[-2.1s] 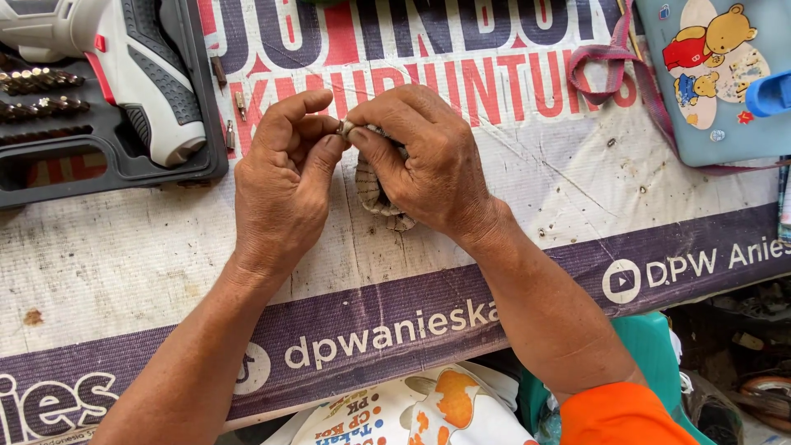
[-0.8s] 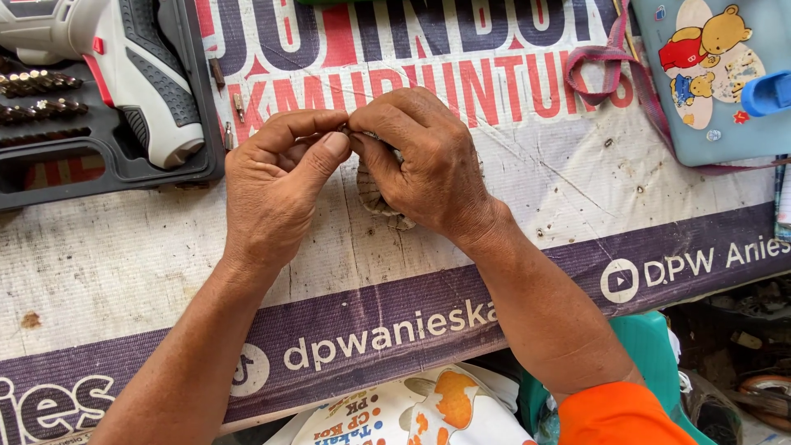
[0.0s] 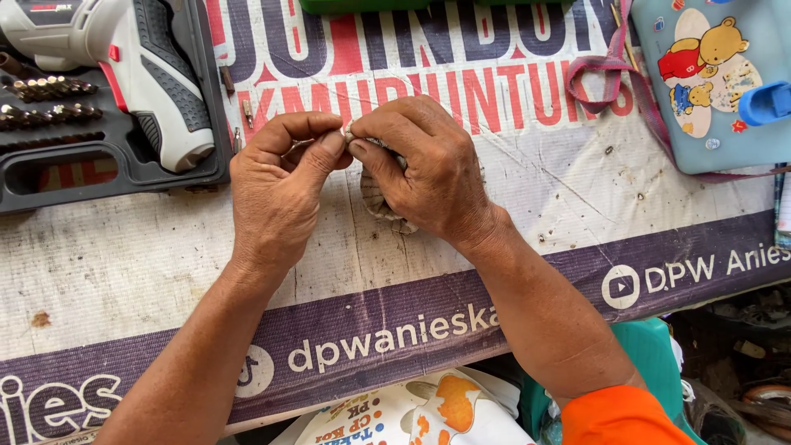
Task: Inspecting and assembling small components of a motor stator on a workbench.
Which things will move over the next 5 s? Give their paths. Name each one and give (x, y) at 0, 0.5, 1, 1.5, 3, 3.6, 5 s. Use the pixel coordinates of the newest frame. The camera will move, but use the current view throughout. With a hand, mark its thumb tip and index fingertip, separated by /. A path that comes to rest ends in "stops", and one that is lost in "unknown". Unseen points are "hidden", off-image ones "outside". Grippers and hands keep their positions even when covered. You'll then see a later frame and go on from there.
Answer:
left hand: (340, 135)/(338, 124) (330, 130)/(323, 119) (340, 133)/(314, 94) (333, 136)/(303, 88) (320, 132)/(277, 77) (323, 131)/(281, 76) (343, 143)/(286, 75)

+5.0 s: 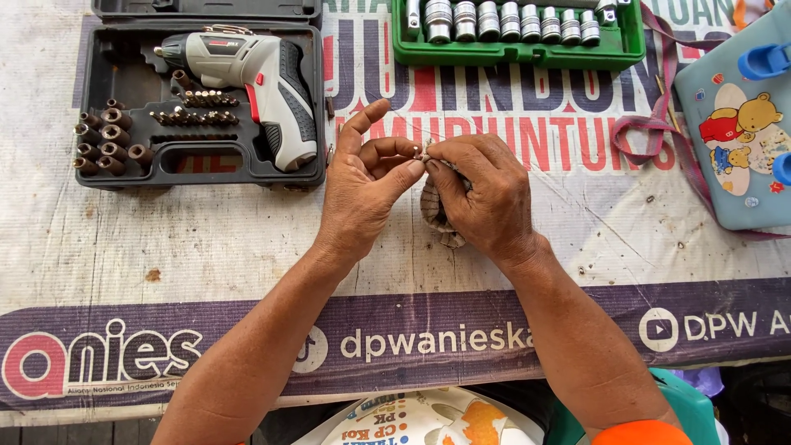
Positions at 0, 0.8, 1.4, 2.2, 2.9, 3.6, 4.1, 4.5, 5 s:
left hand: (420, 161)/(383, 106) (418, 163)/(383, 105) (420, 166)/(387, 104) (420, 161)/(383, 102) (423, 165)/(390, 105) (418, 161)/(386, 103) (414, 155)/(383, 100) (408, 149)/(377, 104) (414, 154)/(389, 109)

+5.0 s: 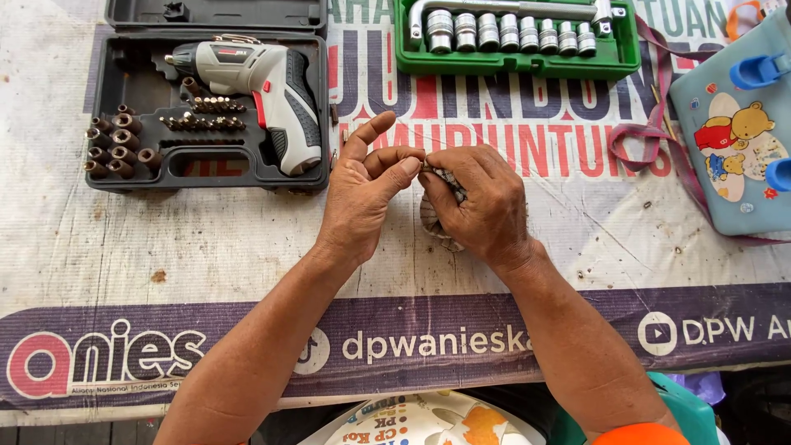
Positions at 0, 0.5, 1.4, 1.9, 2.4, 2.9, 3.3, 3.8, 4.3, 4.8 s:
left hand: (416, 159)/(391, 116) (419, 158)/(392, 115) (407, 156)/(376, 112) (406, 156)/(376, 112) (412, 158)/(384, 114) (417, 160)/(384, 114) (418, 161)/(388, 111) (408, 156)/(374, 108) stops

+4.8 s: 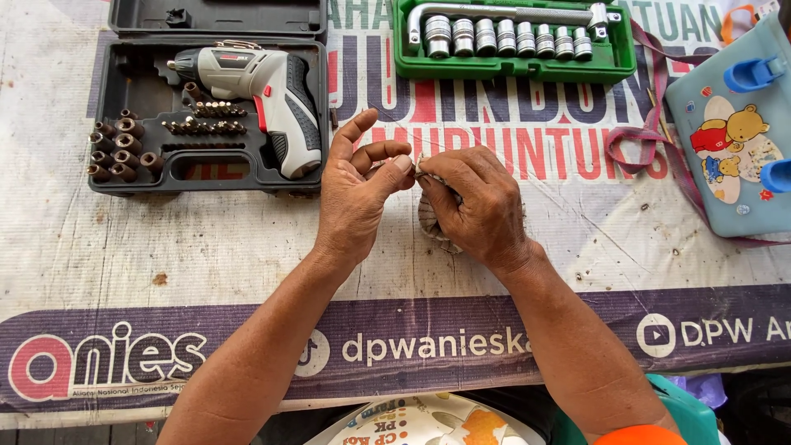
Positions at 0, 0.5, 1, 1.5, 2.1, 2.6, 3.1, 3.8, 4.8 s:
left hand: (405, 158)/(372, 115) (421, 171)/(390, 115) (424, 177)/(389, 112) (425, 176)/(394, 114) (416, 171)/(396, 116) (420, 171)/(393, 114) (425, 177)/(391, 114) (419, 172)/(390, 113) (426, 179)/(395, 114)
right hand: (425, 171)/(423, 164) (431, 165)/(429, 160) stops

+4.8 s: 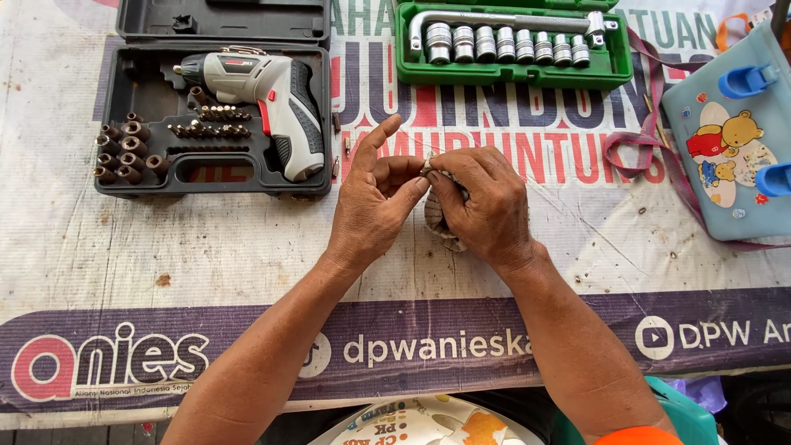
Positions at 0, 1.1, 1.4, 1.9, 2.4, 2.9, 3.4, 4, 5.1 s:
gray striped rag: (436, 213) (436, 219) (433, 221) (388, 221) (375, 215) (379, 218) (375, 211) (390, 210) (437, 214)
small metal screwdriver bit: (424, 173) (424, 172) (421, 174) (368, 172) (343, 176) (287, 151) (234, 128) (239, 130) hidden
left hand: (427, 182)/(396, 118) (423, 180)/(400, 116) (416, 182)/(405, 120) (370, 179)/(355, 121) (338, 182)/(315, 121) (244, 143)/(211, 98) (221, 133)/(185, 86) (234, 140)/(203, 92) (398, 175)/(410, 143)
right hand: (435, 168)/(433, 162) (430, 172)/(433, 168) (426, 172)/(428, 168) (373, 167)/(371, 161) (365, 169)/(362, 164) (367, 173)/(365, 168) (366, 172)/(365, 169) (382, 165)/(380, 160) (422, 166)/(418, 154)

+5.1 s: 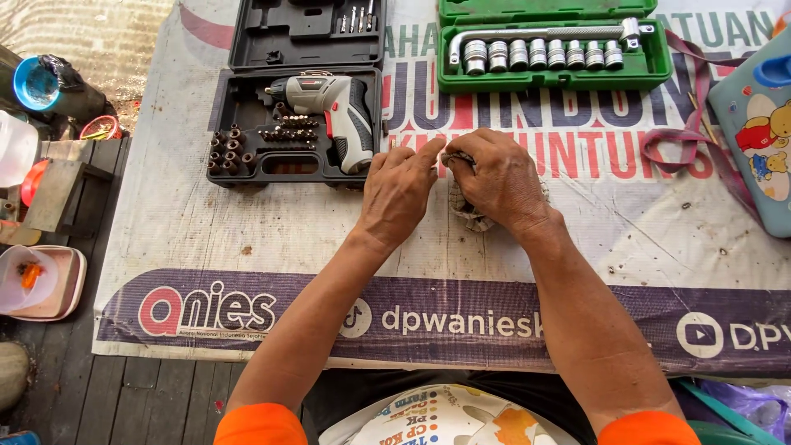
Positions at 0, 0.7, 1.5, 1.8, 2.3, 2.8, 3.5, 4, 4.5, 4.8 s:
gray striped rag: (466, 204) (460, 192) (437, 184) stops
small metal screwdriver bit: hidden (438, 140) (426, 157) (420, 153) (425, 153) (424, 151) (419, 149) (428, 149) stops
left hand: (433, 171)/(442, 141) (433, 144)/(416, 105) (424, 160)/(400, 112) (420, 160)/(393, 107) (422, 156)/(400, 110) (420, 149)/(391, 105) (414, 150)/(383, 116) (423, 155)/(396, 112) stops
right hand: (453, 161)/(449, 151) (454, 143)/(450, 140) (431, 147)/(432, 143) (427, 152)/(424, 143) (433, 149)/(431, 140) stops

